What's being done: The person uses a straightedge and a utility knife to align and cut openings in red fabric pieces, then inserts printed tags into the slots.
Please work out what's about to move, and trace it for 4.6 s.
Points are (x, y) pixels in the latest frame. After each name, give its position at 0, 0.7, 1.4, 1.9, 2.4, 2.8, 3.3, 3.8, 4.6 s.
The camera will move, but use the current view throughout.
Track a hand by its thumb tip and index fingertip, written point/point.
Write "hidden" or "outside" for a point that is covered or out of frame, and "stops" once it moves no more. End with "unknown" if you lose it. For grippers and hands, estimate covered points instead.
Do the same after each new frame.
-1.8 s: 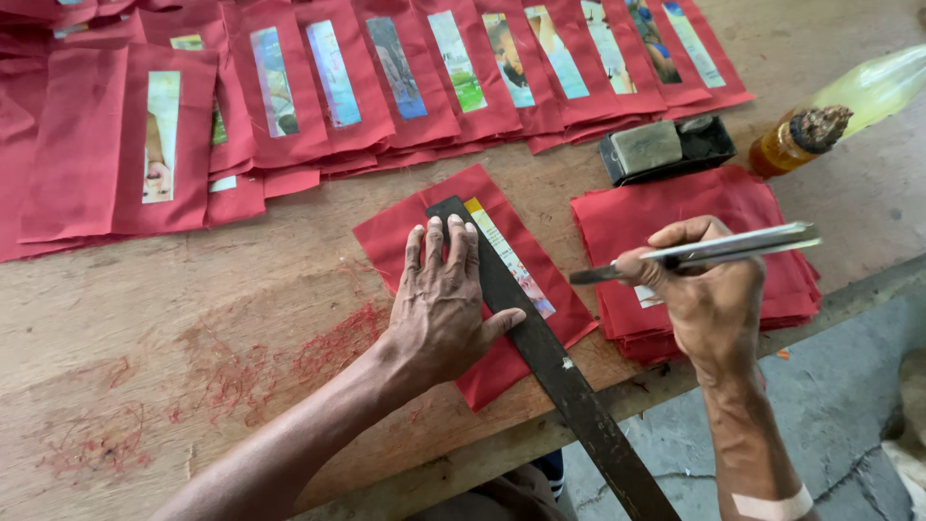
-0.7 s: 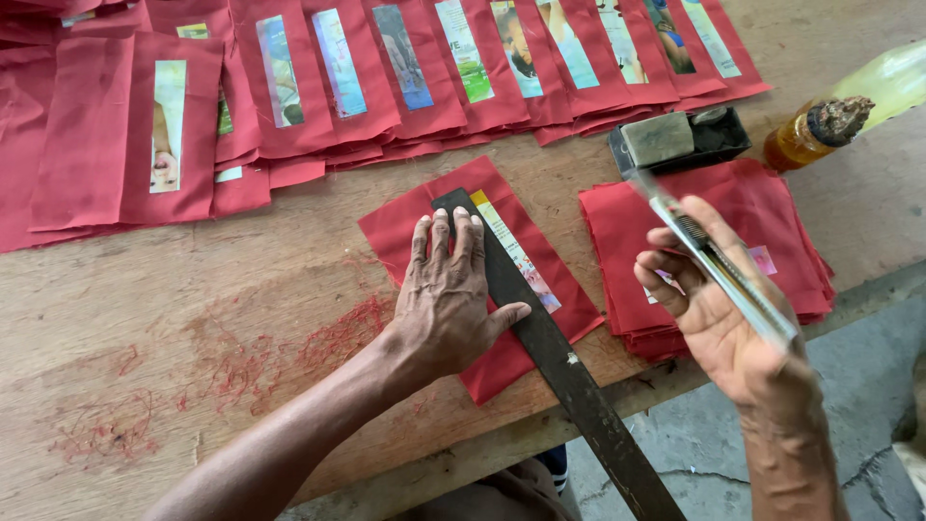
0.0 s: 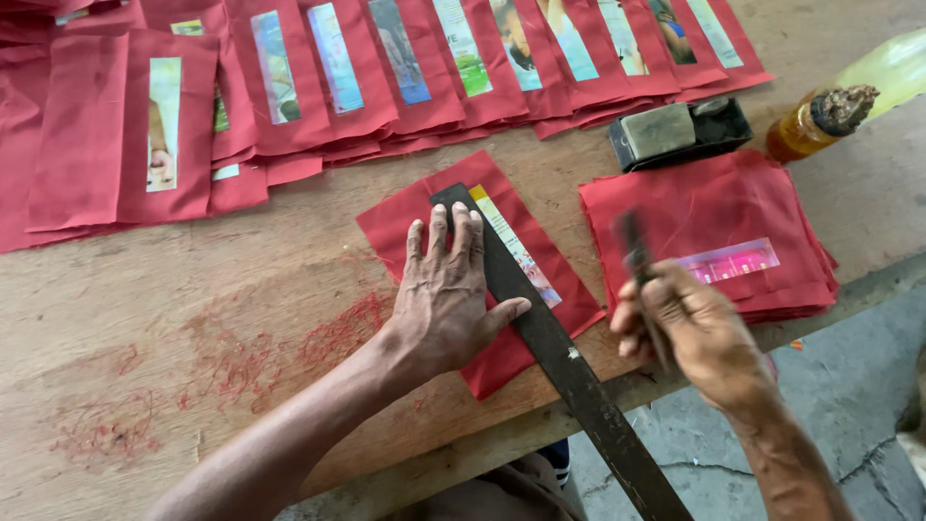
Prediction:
dark metal straightedge: (582, 391) (584, 388) (663, 342) (556, 334) (550, 333) (676, 387) stops
silver utility knife: (645, 289) (660, 365) (715, 379) (561, 313) (544, 303) (564, 291) (587, 268) (557, 264) (567, 265)
red fabric piece with yellow-topped printed tag: (488, 272) (490, 272) (446, 307) (420, 402) (416, 364) (430, 348) (487, 341) (487, 354) (393, 372)
left hand: (524, 306)/(467, 212) (525, 306)/(466, 210) (410, 286)/(358, 223) (375, 373)/(396, 338) (390, 318)/(409, 278) (428, 315)/(440, 260) (487, 322)/(490, 262) (478, 287)/(463, 231) (356, 312)/(366, 289)
right hand: (665, 280)/(633, 297) (615, 411)/(666, 378) (654, 406)/(701, 396) (544, 364)/(564, 307) (517, 357)/(544, 299) (522, 339)/(546, 281) (517, 306)/(577, 298) (508, 308)/(561, 297) (566, 261)/(597, 222)

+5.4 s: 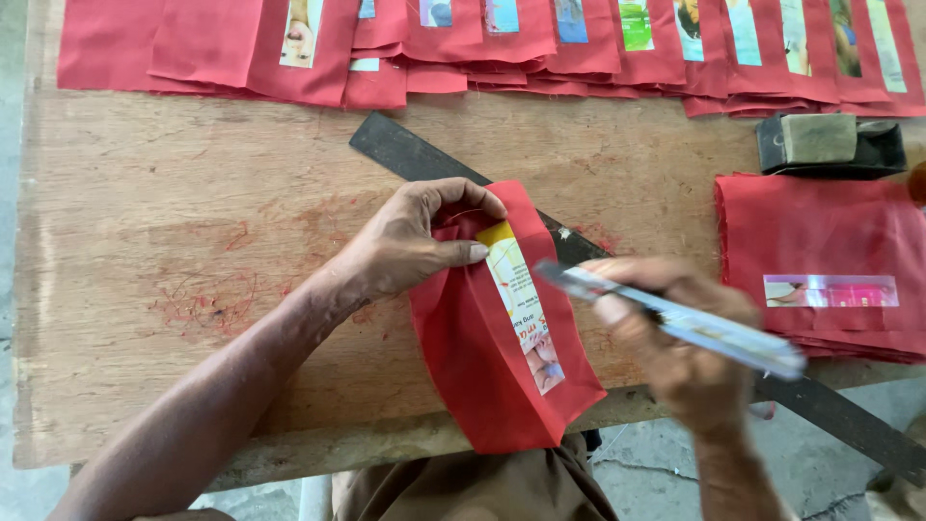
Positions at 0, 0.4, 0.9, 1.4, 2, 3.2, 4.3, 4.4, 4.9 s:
silver utility knife: (668, 317) (615, 300) (595, 302) (578, 315) (593, 342) (717, 395) outside outside (688, 342)
red fabric piece with yellow-topped printed tag: (499, 318) (499, 320) (498, 320) (489, 314) (463, 274) (567, 415) (545, 294) (545, 290) (520, 291)
left hand: (483, 255)/(500, 218) (486, 261)/(502, 222) (483, 260)/(502, 226) (486, 246)/(495, 214) (458, 196)/(466, 166) (560, 371)/(626, 374) (528, 276)/(541, 224) (527, 274)/(543, 224) (500, 271)/(523, 213)
right hand: (610, 296)/(607, 276) (556, 282)/(558, 263) (541, 286)/(545, 264) (525, 297)/(529, 277) (534, 316)/(539, 302) (685, 365)/(673, 333) outside outside (682, 306)/(626, 300)

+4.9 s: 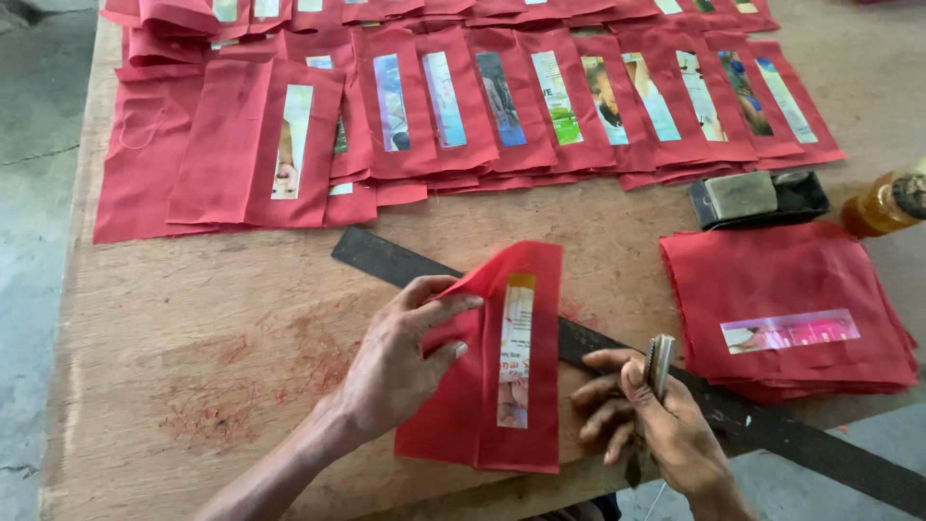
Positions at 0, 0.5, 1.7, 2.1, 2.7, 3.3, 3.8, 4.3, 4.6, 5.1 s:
dark metal straightedge: (615, 357) (615, 357) (615, 357) (615, 357) (615, 357) (613, 360) (599, 365) (564, 398) stops
silver utility knife: (653, 394) (652, 392) (634, 442) (656, 471) (692, 473) (745, 421) (751, 356) (644, 413) (631, 423) (614, 407)
red fabric piece with yellow-topped printed tag: (485, 365) (297, 154) (829, 228) (801, 307) (790, 298) stops
left hand: (461, 350)/(473, 296) (232, 133)/(273, 89) (806, 247)/(915, 215) (778, 268)/(833, 263) (825, 225)/(870, 198) (548, 354)/(572, 317) (537, 369)/(560, 321) (521, 403)/(552, 367) (509, 405)/(536, 366) (554, 385)/(540, 359)
right hand: (637, 360)/(593, 359) (627, 357)/(598, 362) (605, 429)/(575, 429) (630, 455)/(595, 457) (653, 454)/(646, 445) (762, 391)/(687, 392) (698, 350)/(655, 341) (644, 407)/(629, 377) (632, 419)/(613, 393) (639, 422)/(627, 378)

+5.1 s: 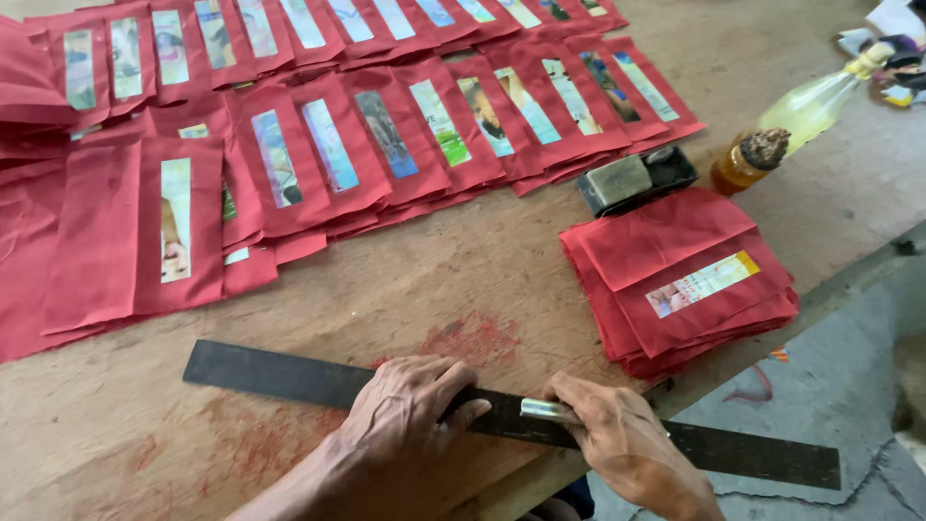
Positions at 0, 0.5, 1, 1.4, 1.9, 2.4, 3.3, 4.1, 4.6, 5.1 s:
dark metal straightedge: (503, 414) (497, 413) (497, 416) (505, 411) (546, 354) (540, 362) (575, 301) (655, 286) (620, 313) (620, 335)
silver utility knife: (556, 412) (551, 411) (549, 411) (560, 412) (603, 376) (591, 377) (642, 363) (717, 400) (695, 405) (706, 429)
red fabric piece with pale face-photo tag: (137, 229) (137, 229) (137, 229) (137, 229) (137, 229) (142, 224) (270, 308) (474, 342) (481, 319) (487, 329)
left hand: (484, 411)/(467, 389) (482, 407)/(462, 390) (482, 408)/(460, 393) (487, 397)/(477, 367) (311, 300)/(311, 292) (228, 224)/(187, 204) (338, 327)/(345, 317) (495, 361)/(465, 279) (516, 336)/(482, 257) (514, 359)/(477, 275)
right hand: (581, 420)/(560, 381) (560, 410)/(552, 399) (560, 412)/(555, 380) (573, 411)/(560, 393) (588, 376)/(589, 366) (577, 374)/(581, 361) (615, 363)/(599, 360) (685, 399)/(665, 380) (665, 402)/(646, 395) (670, 428)/(649, 409)

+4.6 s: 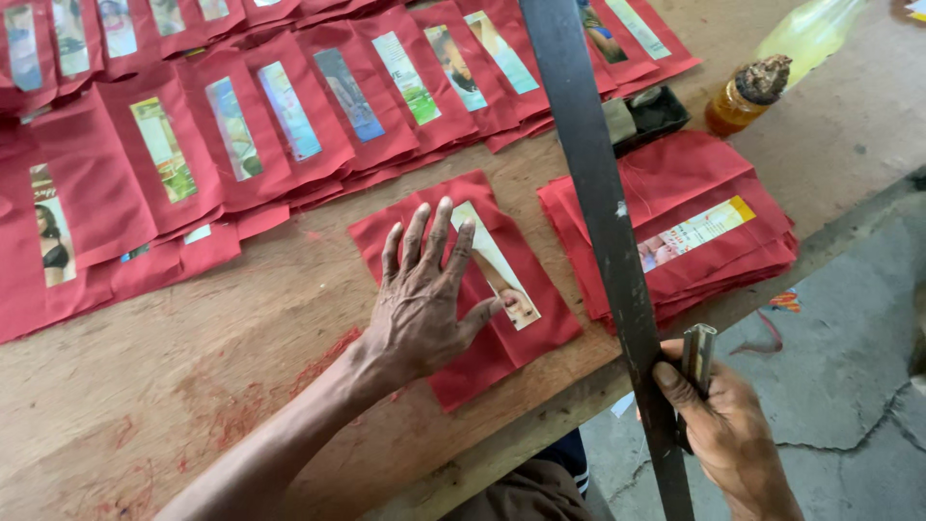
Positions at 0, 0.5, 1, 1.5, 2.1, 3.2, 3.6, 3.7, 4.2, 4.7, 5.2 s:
dark metal straightedge: (622, 275) (624, 297) (598, 352) (607, 385) (552, 423) stops
silver utility knife: (696, 373) (708, 396) (722, 432) (715, 458) (662, 505) (651, 503) stops
red fabric piece with pale face-photo tag: (467, 289) (475, 299) (467, 309) (458, 299) stops
left hand: (503, 306)/(466, 223) (501, 331)/(461, 243) (477, 334)/(456, 260) (474, 328)/(444, 246) (437, 308)/(410, 236) (448, 323)/(422, 255) (454, 325)/(427, 256) (453, 324)/(425, 257) (456, 323)/(427, 255) stops
right hand: (663, 370)/(645, 362) (670, 396)/(649, 376) (686, 439)/(667, 414) (677, 462)/(667, 444) (630, 494)/(626, 482) (618, 503)/(614, 486) (602, 504)/(595, 498) (607, 515)/(589, 513) (609, 515)/(594, 516) (615, 500)/(620, 512) (625, 506)/(617, 490)

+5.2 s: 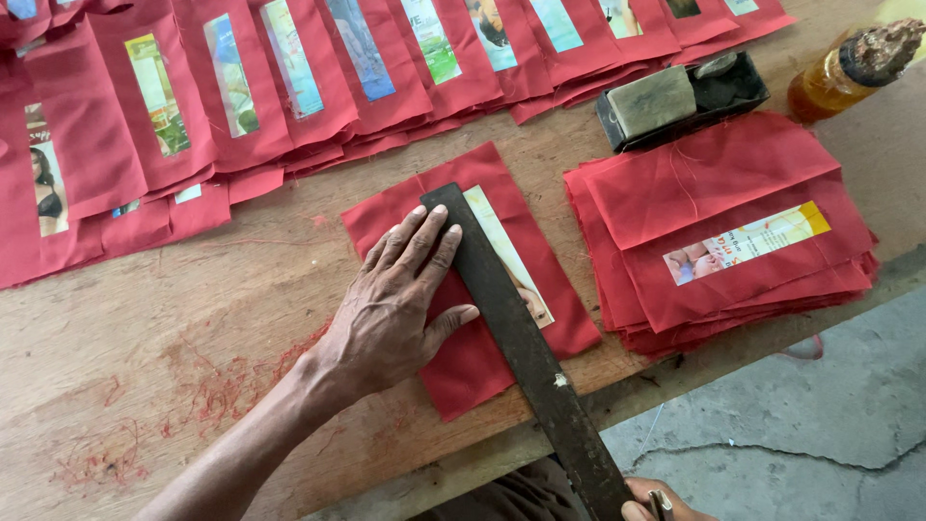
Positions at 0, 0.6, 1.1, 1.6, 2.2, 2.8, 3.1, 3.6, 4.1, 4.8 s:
silver utility knife: (658, 504) (660, 508) (662, 505) (662, 507) (658, 501) (819, 506) (734, 360) (563, 203) (549, 205) (543, 205)
left hand: (476, 313)/(449, 228) (473, 313)/(450, 229) (474, 313)/(450, 227) (478, 313)/(449, 228) (542, 293)/(458, 231) (541, 284)/(463, 223) (529, 320)/(468, 208) (525, 316)/(469, 203) (521, 314)/(465, 204) (517, 312)/(467, 204)
right hand: (631, 497)/(625, 478) (631, 489)/(625, 485) (630, 489)/(632, 487) (632, 488)/(628, 482) (623, 483)/(622, 479) (814, 478)/(724, 422) (676, 345)/(661, 322) (508, 193)/(509, 179) (496, 197)/(496, 191) (486, 195)/(490, 191)

